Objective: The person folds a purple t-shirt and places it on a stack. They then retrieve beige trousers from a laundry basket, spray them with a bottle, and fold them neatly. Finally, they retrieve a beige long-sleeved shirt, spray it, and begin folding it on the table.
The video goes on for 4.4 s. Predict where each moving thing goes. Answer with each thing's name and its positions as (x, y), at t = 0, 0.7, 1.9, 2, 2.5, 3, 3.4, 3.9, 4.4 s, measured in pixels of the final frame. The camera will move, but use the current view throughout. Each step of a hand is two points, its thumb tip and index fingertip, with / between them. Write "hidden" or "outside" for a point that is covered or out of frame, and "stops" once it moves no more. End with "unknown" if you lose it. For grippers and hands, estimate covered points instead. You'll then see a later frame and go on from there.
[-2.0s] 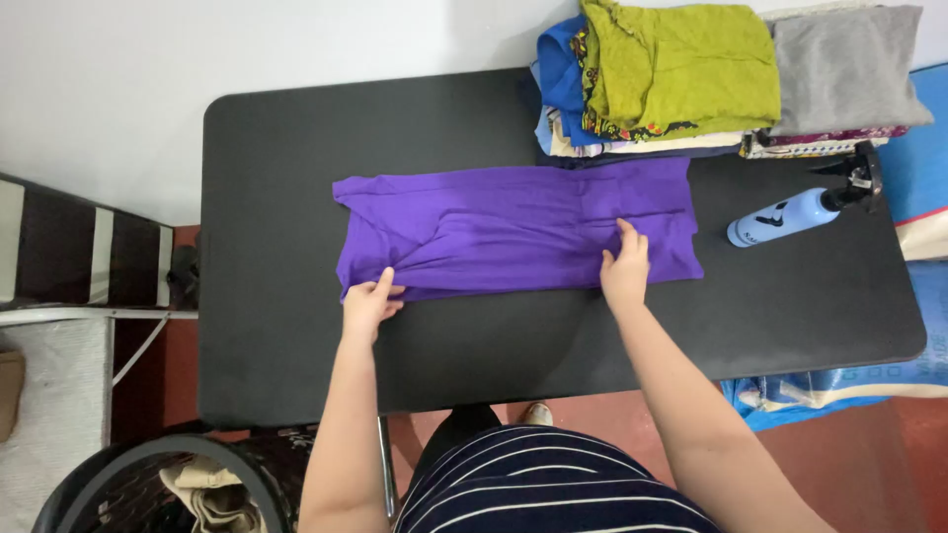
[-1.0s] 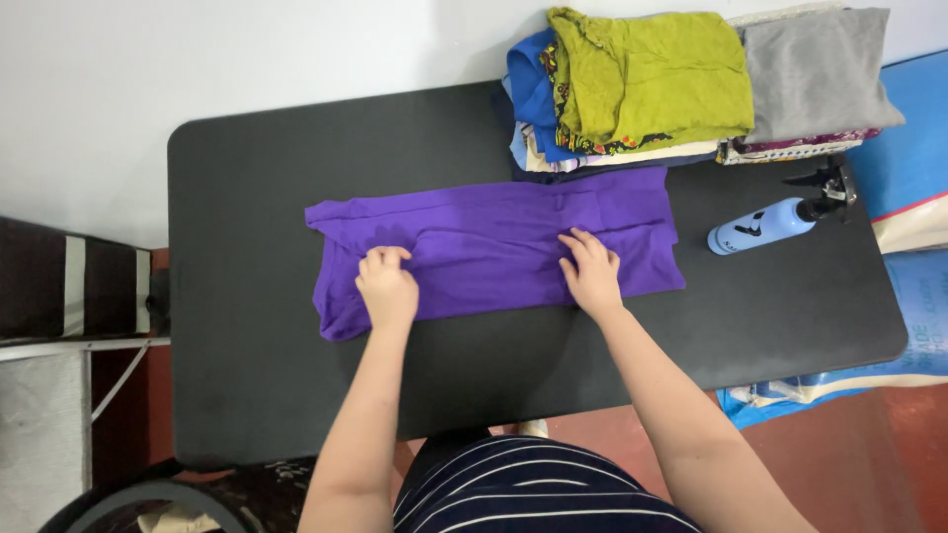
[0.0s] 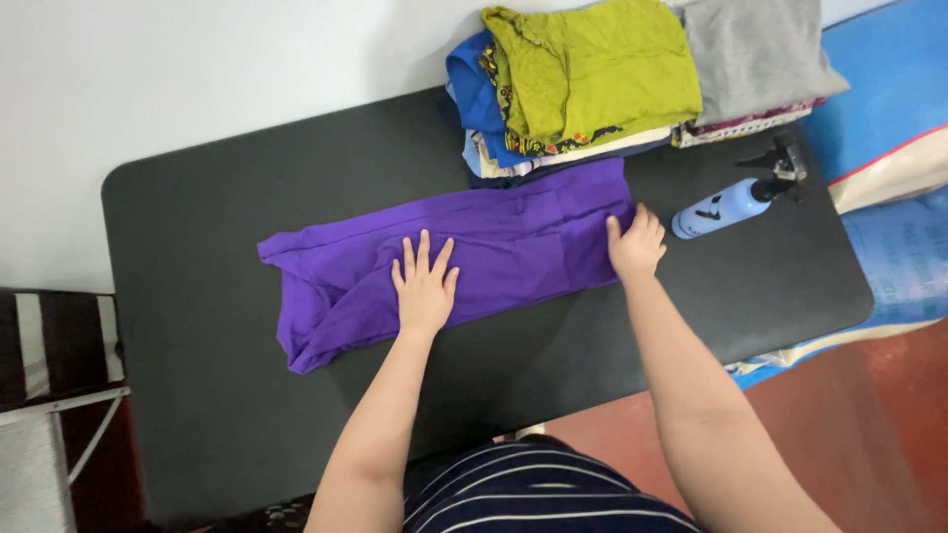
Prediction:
purple t-shirt: (459, 264) (485, 309) (373, 357) (378, 355) (381, 359) (376, 358) (370, 357) (377, 350) (323, 349)
left hand: (456, 270)/(451, 241) (488, 334)/(481, 301) (305, 338)/(305, 336) (287, 342)/(276, 337) (302, 326)/(306, 315) (345, 385)/(337, 365) (296, 396)/(309, 387) (366, 367)/(367, 340) (268, 338)/(346, 322)
right hand: (610, 220)/(640, 206) (643, 285)/(658, 280) (410, 363)/(405, 331) (425, 361)/(415, 332) (438, 346)/(446, 311) (401, 383)/(401, 339) (420, 368)/(419, 332) (426, 344)/(448, 317) (404, 379)/(342, 378)

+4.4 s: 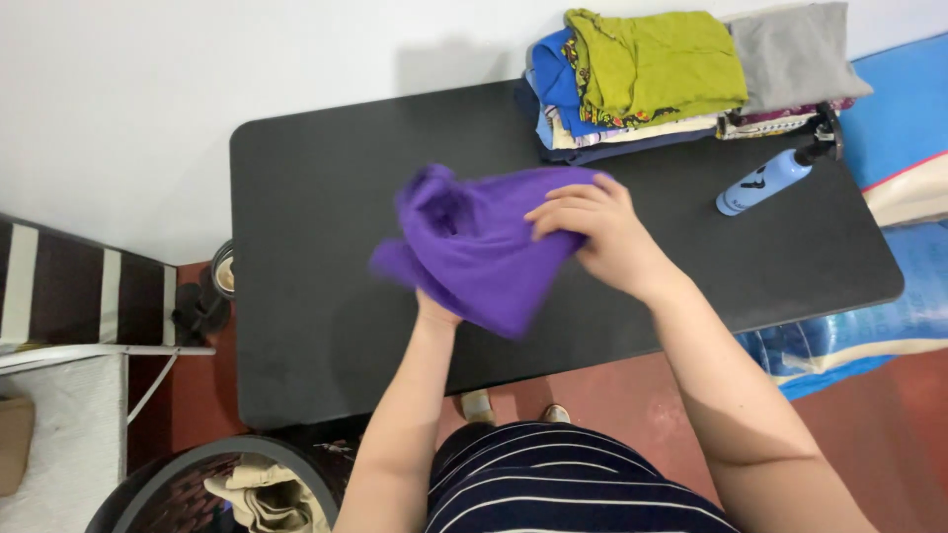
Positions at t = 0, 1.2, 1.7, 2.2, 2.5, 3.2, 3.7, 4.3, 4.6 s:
purple t-shirt: (486, 244) (503, 291) (558, 240) (732, 52) outside (645, 69) (635, 69) (638, 77) (638, 77)
left hand: (420, 249)/(479, 246) (460, 282)/(434, 284) (513, 216)/(488, 206) (692, 7)/outside outside (652, 63)/(650, 30) (642, 72)/(631, 34) (542, 129)/(519, 50) (402, 314)/(339, 261)
right hand: (578, 248)/(539, 234) (564, 275)/(581, 280) (631, 225)/(641, 223) (851, 22)/(839, 26) outside (697, 72)/(692, 35) (693, 63)/(691, 26) (656, 93)/(664, 17) (528, 206)/(507, 138)

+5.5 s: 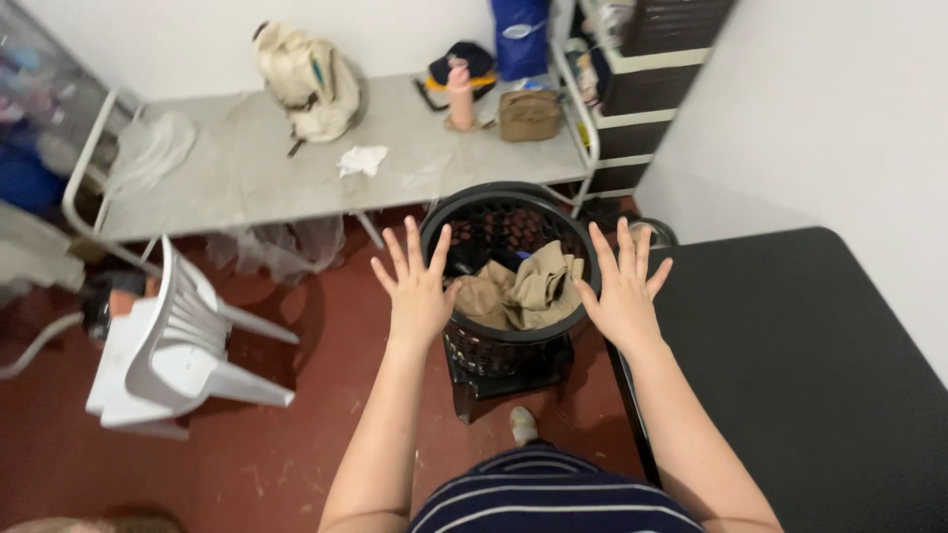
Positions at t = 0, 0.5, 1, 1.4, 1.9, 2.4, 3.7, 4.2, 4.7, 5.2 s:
beige trousers: (544, 286) (544, 286) (544, 286) (500, 282) (497, 265) (505, 238) (491, 275) (512, 274) (528, 285) (559, 207)
left hand: (461, 288)/(447, 226) (448, 293)/(438, 233) (463, 308)/(458, 256) (499, 295)/(479, 263) (492, 260)/(490, 256) (509, 252)/(501, 240) (472, 265)/(473, 286) (408, 235)/(404, 221) (527, 255)/(525, 244) (508, 147)/(493, 120)
right hand: (577, 282)/(592, 226) (525, 279)/(521, 234) (526, 343)/(514, 313) (522, 265)/(501, 254) (521, 257)/(512, 259) (546, 244)/(540, 231) (521, 288)/(517, 287) (644, 260)/(638, 258) (539, 296)/(561, 257) (613, 286)/(632, 265)

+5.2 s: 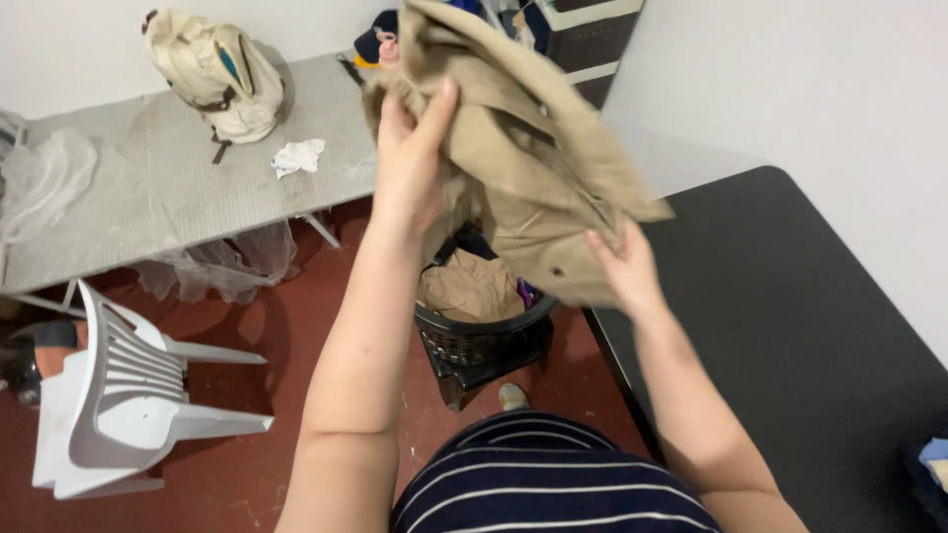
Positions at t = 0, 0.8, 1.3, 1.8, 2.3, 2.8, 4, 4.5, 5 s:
beige trousers: (518, 155) (672, 231) (658, 252) (803, 324) (941, 303) (903, 336) (840, 371) (923, 343) (810, 390)
left hand: (450, 85)/(431, 64) (712, 344)/(647, 201) (685, 148)/(678, 136) outside outside outside (754, 327)/(762, 318) (829, 219)/(852, 223) (751, 316)/(759, 307)
right hand: (588, 232)/(604, 209) (852, 248)/(859, 257) (771, 357)/(748, 343) (855, 334)/(910, 277) outside outside (836, 480)/(867, 475) outside outside

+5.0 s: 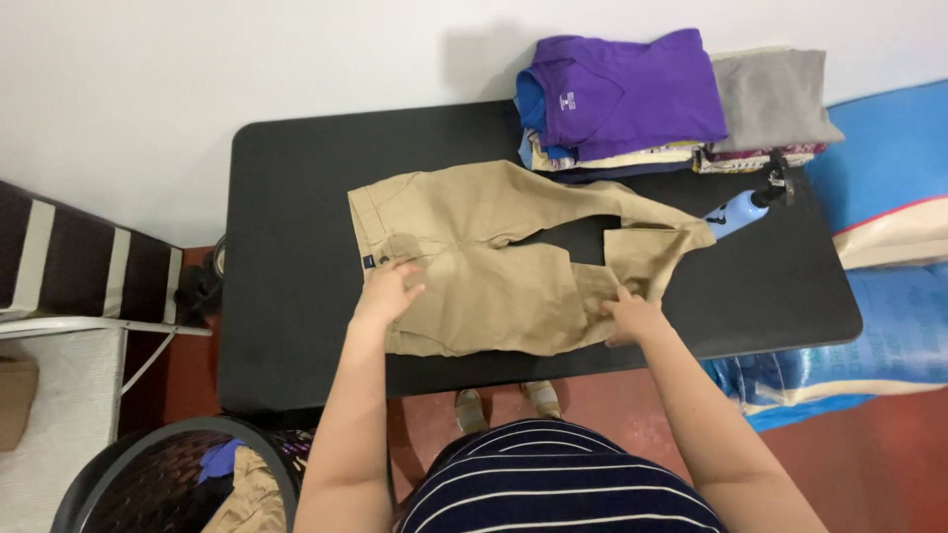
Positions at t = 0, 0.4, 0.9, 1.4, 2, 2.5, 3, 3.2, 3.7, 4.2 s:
beige trousers: (504, 259) (506, 259) (477, 268) (490, 259) (526, 252) (529, 264) (534, 260) (529, 275) stops
blue spray bottle: (738, 213) (738, 213) (738, 213) (738, 213) (738, 213) (738, 213) (738, 213) (738, 213) (677, 257) (476, 318)
left hand: (422, 286)/(419, 270) (449, 281)/(445, 258) (392, 287)/(379, 263) (500, 295)/(485, 254) (507, 297)/(490, 257) (521, 260)/(516, 245) (527, 271)/(513, 256) (550, 261)/(540, 244) (484, 285)/(472, 259) (370, 310)/(351, 288)
right hand: (607, 345)/(604, 309) (634, 295)/(639, 289) (639, 319)/(657, 287) (634, 261)/(648, 236) (715, 209)/(711, 177) (687, 261)/(676, 229) (713, 259)/(718, 245) (752, 227)/(835, 220) (620, 259)/(627, 223) (452, 329)/(443, 298)

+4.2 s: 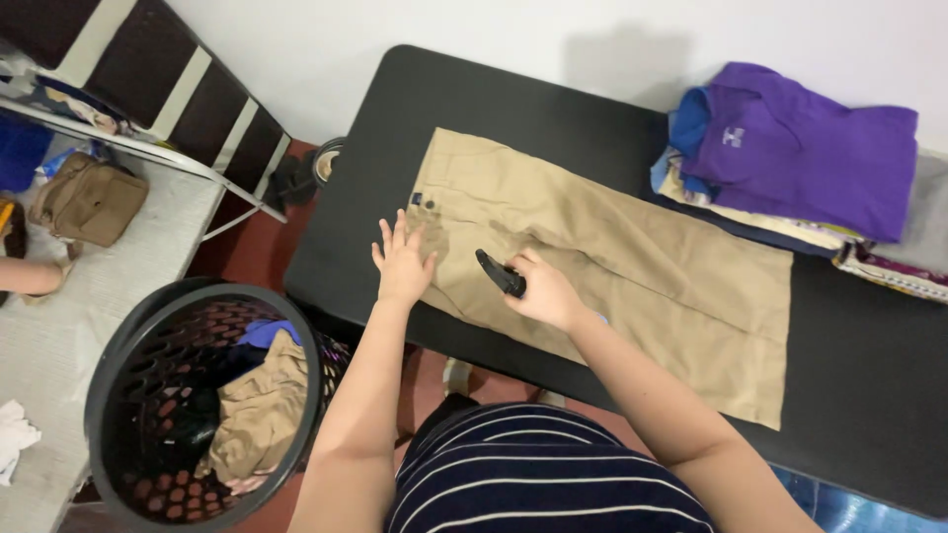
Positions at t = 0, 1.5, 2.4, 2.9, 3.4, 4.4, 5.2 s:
blue spray bottle: (545, 293) (656, 358) (756, 420) (759, 423) (722, 414) (559, 347) (641, 361)
left hand: (434, 256)/(424, 229) (591, 252)/(577, 252) (755, 350)/(763, 326) (760, 349)/(765, 321) (724, 350)/(737, 326) (468, 274)/(464, 245) (492, 256)/(474, 234)
right hand: (505, 302)/(506, 269) (658, 296)/(679, 282) (801, 360)/(818, 341) (806, 363)/(827, 344) (746, 366)/(762, 341) (556, 357)/(560, 328) (634, 357)/(652, 327)

